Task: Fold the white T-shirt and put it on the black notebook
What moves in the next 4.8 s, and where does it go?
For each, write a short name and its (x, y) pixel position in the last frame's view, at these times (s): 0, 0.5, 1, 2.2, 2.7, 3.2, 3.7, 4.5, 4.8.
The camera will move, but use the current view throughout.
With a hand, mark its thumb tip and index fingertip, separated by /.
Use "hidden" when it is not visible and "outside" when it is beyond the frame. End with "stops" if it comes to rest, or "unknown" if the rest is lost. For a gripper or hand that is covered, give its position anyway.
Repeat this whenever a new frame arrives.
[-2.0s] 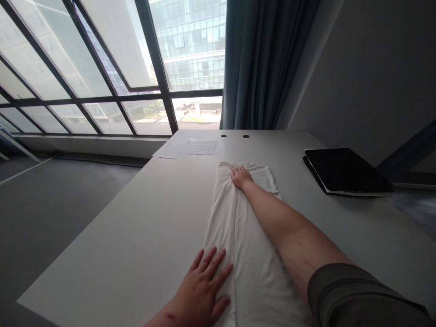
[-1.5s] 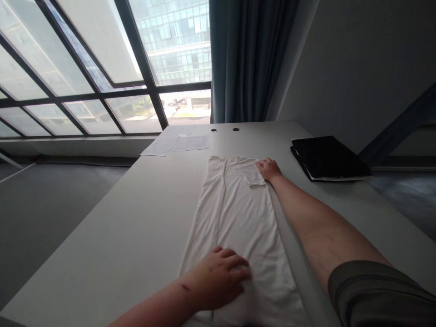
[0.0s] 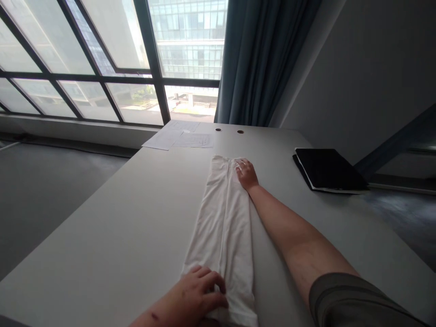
white T-shirt: (223, 232) (224, 225) (225, 228) (227, 227) (229, 234) (232, 223) (229, 217) (224, 205) (226, 196)
left hand: outside/(228, 305) (223, 299)/(223, 301) (186, 290)/(208, 277) (180, 274)/(195, 270) (191, 294)/(211, 292) (206, 254)/(208, 252) (201, 226)/(203, 220) (219, 177)/(219, 169) (219, 170)/(217, 161)
right hand: (238, 167)/(236, 161) (243, 307)/(231, 279) (262, 309)/(239, 302) (248, 303)/(235, 292) (252, 309)/(242, 307) (257, 264)/(269, 276) (256, 235)/(254, 235) (243, 183)/(242, 177) (240, 174)/(241, 168)

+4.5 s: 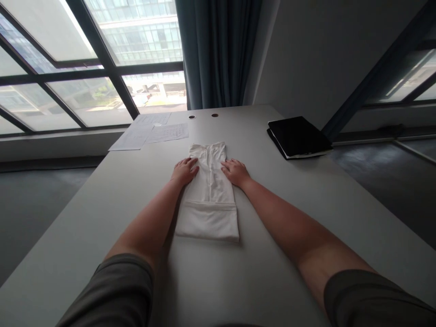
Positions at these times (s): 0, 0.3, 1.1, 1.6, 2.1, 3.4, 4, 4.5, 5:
white T-shirt: (208, 193) (209, 184) (209, 183) (207, 182) (208, 218) (212, 233) (214, 239) stops
left hand: (198, 167)/(197, 160) (196, 160)/(194, 152) (182, 178)/(183, 171) (186, 211)/(185, 208) (184, 265)/(184, 266) (186, 165)/(185, 156) (182, 196)/(181, 190) (184, 213)/(191, 204) (187, 210)/(187, 215)
right hand: (222, 168)/(221, 163) (218, 160)/(219, 153) (228, 161)/(224, 157) (221, 204)/(222, 203) (233, 255)/(232, 255) (220, 159)/(216, 154) (228, 189)/(223, 190) (233, 205)/(225, 204) (240, 205)/(233, 208)

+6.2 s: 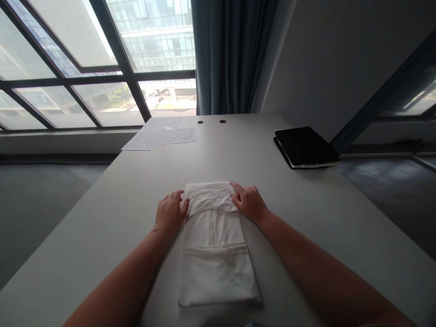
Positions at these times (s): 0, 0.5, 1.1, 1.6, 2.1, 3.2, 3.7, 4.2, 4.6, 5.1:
white T-shirt: (215, 243) (216, 246) (216, 246) (216, 246) (217, 244) (217, 244) (224, 245) (222, 236) (217, 235) (222, 233)
left hand: (188, 199)/(184, 192) (189, 204)/(189, 202) (188, 204)/(189, 202) (204, 211)/(210, 199) (190, 220)/(196, 209) (185, 281)/(194, 275) (195, 221)/(194, 224) (194, 213)/(193, 213) (194, 209)/(195, 206) (211, 223)/(210, 204)
right hand: (231, 195)/(230, 185) (233, 198)/(231, 196) (234, 201)/(234, 201) (224, 205)/(218, 194) (237, 207)/(230, 197) (248, 279)/(242, 279) (246, 229)/(246, 229) (245, 211)/(239, 201) (228, 230)/(222, 211) (237, 214)/(236, 200)

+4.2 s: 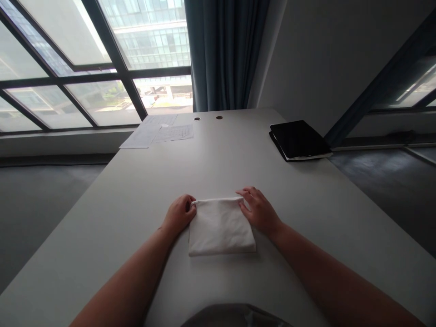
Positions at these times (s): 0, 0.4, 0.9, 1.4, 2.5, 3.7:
white T-shirt: (221, 226) (216, 225) (220, 224) (220, 234) (235, 221) (302, 135)
left hand: (193, 205)/(192, 206) (193, 202)/(194, 199) (209, 215)/(208, 197) (217, 208)/(214, 203) (221, 199)/(225, 194) (219, 200)/(224, 199)
right hand: (242, 202)/(236, 193) (226, 221)/(220, 203) (234, 206)/(234, 193) (232, 211)/(233, 205) (243, 198)/(234, 194) (306, 145)/(315, 142)

